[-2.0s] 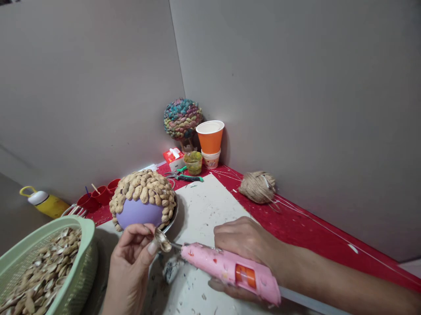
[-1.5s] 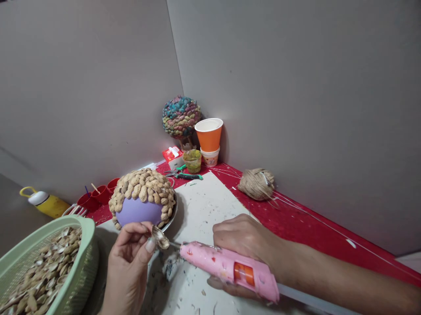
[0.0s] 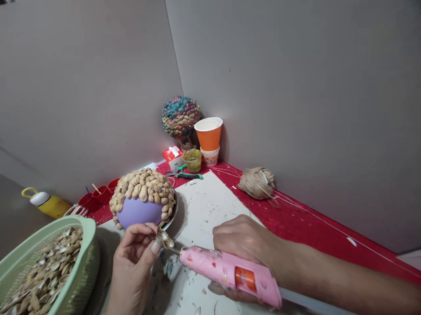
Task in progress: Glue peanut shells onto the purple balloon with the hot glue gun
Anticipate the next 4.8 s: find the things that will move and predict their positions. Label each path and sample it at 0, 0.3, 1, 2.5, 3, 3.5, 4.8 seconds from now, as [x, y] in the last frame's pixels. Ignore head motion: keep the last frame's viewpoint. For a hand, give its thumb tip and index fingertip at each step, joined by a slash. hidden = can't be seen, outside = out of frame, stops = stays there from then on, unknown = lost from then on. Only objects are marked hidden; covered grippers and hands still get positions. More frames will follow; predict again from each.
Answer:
pink hot glue gun: [230, 273] [229, 258] [226, 258] [226, 266] [228, 269] [227, 270] [227, 273]
peanut shell half: [165, 239] [167, 242] [174, 248] [171, 244] [170, 243] [168, 241] [164, 238]
left hand: [157, 240]/[148, 233] [159, 243]/[150, 234] [169, 249]/[158, 239] [166, 245]/[157, 236] [163, 245]/[154, 235] [161, 243]/[151, 234] [157, 240]/[146, 234]
right hand: [210, 289]/[233, 267] [210, 276]/[234, 263] [207, 274]/[232, 264] [208, 280]/[231, 266] [208, 283]/[229, 266] [208, 286]/[229, 265] [212, 285]/[230, 265]

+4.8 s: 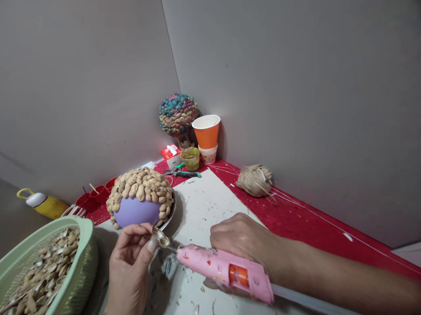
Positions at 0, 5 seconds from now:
pink hot glue gun: [224, 270] [147, 170]
purple balloon covered with peanut shells: [140, 201] [133, 212]
peanut shell half: [161, 237] [128, 211]
left hand: [154, 240]/[143, 234] [117, 226]/[116, 220]
right hand: [210, 283]/[227, 263] [135, 183]/[129, 178]

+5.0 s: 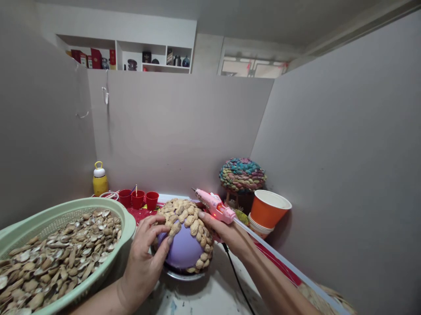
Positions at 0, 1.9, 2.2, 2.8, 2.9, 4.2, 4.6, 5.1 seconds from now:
pink hot glue gun: [215, 207] [216, 207] [216, 207] [225, 204] [225, 208] [247, 216] [262, 214] [284, 210]
purple balloon covered with peanut shells: [183, 234] [184, 236] [184, 235] [183, 235] [182, 234] [194, 222] [200, 218] [213, 213]
peanut shell half: [175, 229] [175, 229] [174, 230] [183, 225] stops
left hand: [166, 236]/[170, 232] [168, 232]/[162, 209] [164, 232]/[159, 210] [152, 225]/[153, 213] [152, 227]/[154, 213] [159, 225]/[157, 205] [166, 221]/[166, 204] [175, 215]/[180, 200]
right hand: [200, 211]/[192, 202] [200, 213]/[196, 203] [199, 215]/[199, 202] [207, 204]/[206, 204] [209, 210]/[208, 209] [232, 212]/[221, 214] [242, 216]/[244, 222] [265, 207]/[255, 208]

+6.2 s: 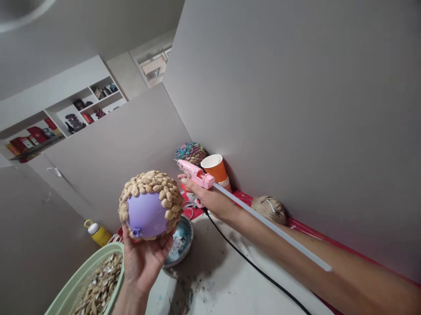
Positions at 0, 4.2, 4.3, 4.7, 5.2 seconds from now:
purple balloon covered with peanut shells: [151, 206] [175, 243] stops
left hand: [131, 224]/[153, 213] [111, 277]/[110, 278] [107, 277]/[108, 276] [99, 277]/[103, 275] [102, 272]/[103, 275]

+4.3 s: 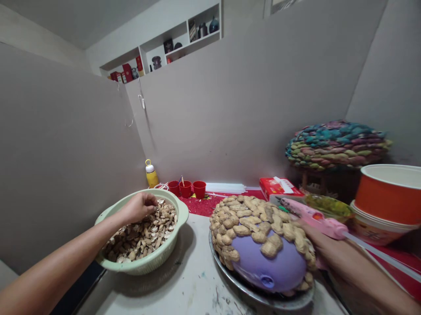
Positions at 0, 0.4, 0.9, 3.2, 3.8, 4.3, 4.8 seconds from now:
peanut shell half: hidden [149, 207] [162, 212] [271, 225] [264, 216] [261, 246] [259, 276]
left hand: [158, 210]/[158, 210] [156, 208]/[157, 207] [170, 210]/[166, 212] [279, 232]/[280, 228] [264, 214]/[268, 216] unknown

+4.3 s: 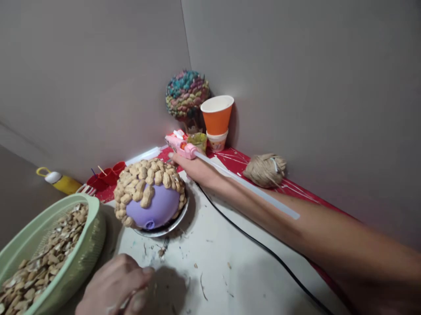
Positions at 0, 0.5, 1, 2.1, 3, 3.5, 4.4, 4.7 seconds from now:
pink hot glue gun: [181, 146] [185, 146] [202, 137] [219, 187] [219, 245] [203, 259] [209, 249] [201, 251]
peanut shell half: [138, 211] [145, 232] [153, 256] hidden [169, 271] [177, 270] [176, 272] [169, 273]
right hand: [171, 154]/[176, 162] [172, 152]/[176, 162] [177, 148]/[183, 160] [196, 194]/[203, 202] [186, 261]/[196, 254] [179, 276]/[188, 266] [183, 263]/[191, 259] [184, 273]/[184, 259]

